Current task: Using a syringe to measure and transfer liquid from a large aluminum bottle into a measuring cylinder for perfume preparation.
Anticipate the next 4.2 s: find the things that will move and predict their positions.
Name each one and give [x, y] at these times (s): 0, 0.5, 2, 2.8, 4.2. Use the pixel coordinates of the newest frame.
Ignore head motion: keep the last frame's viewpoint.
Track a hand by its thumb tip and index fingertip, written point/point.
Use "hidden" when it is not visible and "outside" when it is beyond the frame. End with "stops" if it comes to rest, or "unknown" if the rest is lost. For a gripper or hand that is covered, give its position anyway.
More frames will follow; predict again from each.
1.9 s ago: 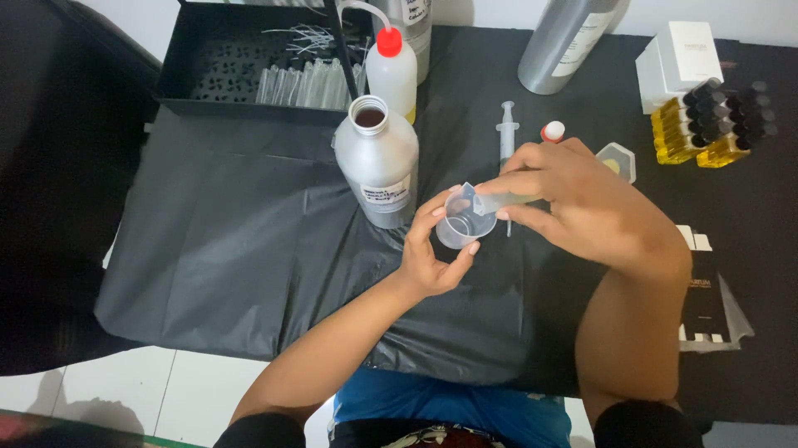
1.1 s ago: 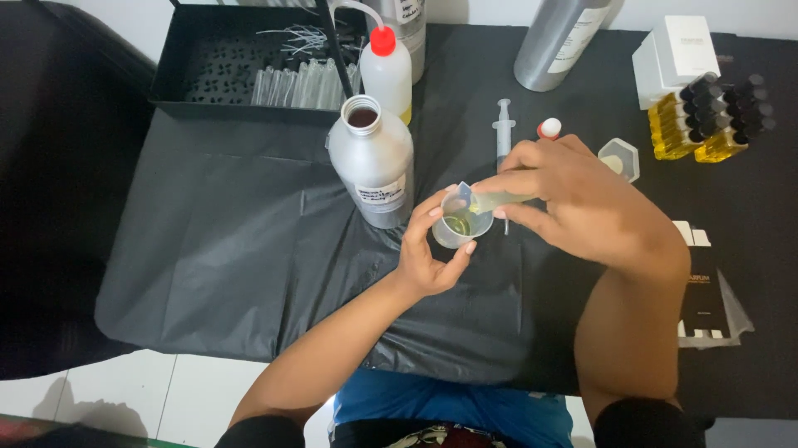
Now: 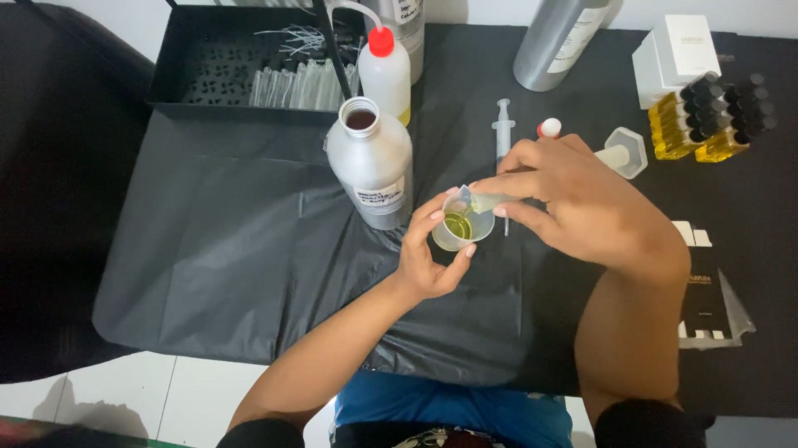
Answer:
clear measuring cylinder with hexagonal base: [549, 178] [550, 176] [554, 202] [555, 213] [468, 161]
left hand: [469, 244]/[443, 213] [469, 244]/[442, 214] [471, 244]/[443, 214] [473, 247]/[442, 216] [479, 245]/[469, 194]
right hand: [506, 209]/[473, 194] [505, 207]/[474, 192] [493, 203]/[484, 207] [498, 225]/[480, 206] [482, 160]/[463, 131]

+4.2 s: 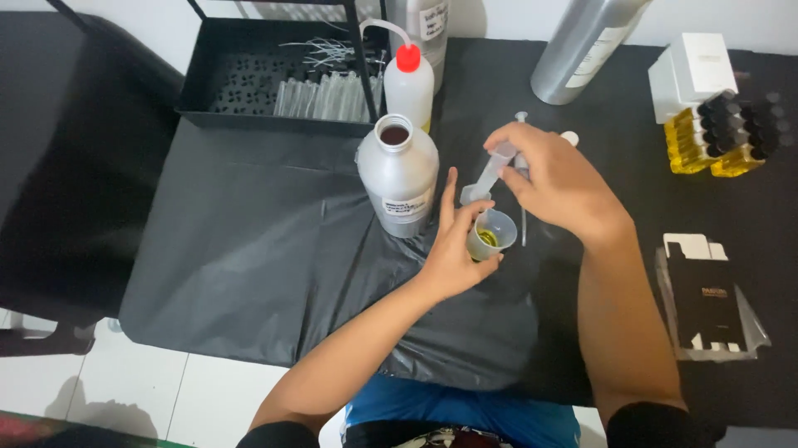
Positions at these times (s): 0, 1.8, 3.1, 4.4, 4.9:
small clear plastic beaker: [491, 234] [489, 228] [489, 238] [472, 148] [492, 140]
clear measuring cylinder with hexagonal base: [490, 173] [479, 183] [523, 179] [567, 162] [553, 165]
left hand: [501, 254]/[493, 205] [499, 250]/[492, 195] [498, 253]/[492, 214] [491, 162]/[453, 136] [501, 151]/[485, 120]
right hand: [507, 173]/[490, 145] outside/[541, 424] [512, 189]/[509, 174] [554, 176]/[556, 173] [543, 180]/[554, 174]

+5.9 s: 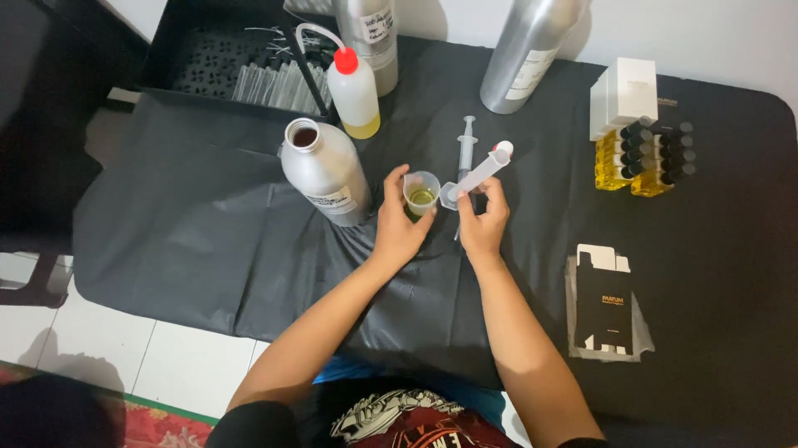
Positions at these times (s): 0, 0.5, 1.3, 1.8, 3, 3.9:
small clear plastic beaker: [421, 193] [426, 207] [428, 251] stops
clear measuring cylinder with hexagonal base: [478, 175] [465, 174] [451, 180] [451, 180] [411, 185] [398, 186]
small white and red bottle cap: [504, 149] [504, 149] [504, 149] [504, 149] [504, 149] [496, 106]
left hand: [432, 211]/[406, 166] [427, 223]/[411, 178] [422, 272]/[436, 216] [433, 283]/[435, 239] [353, 211]/[279, 158] [345, 210]/[282, 157]
right hand: [463, 190]/[469, 184] [456, 189]/[463, 182] [448, 196]/[457, 185] [446, 195]/[454, 185] [416, 204]/[425, 189] [470, 100]/[470, 91]

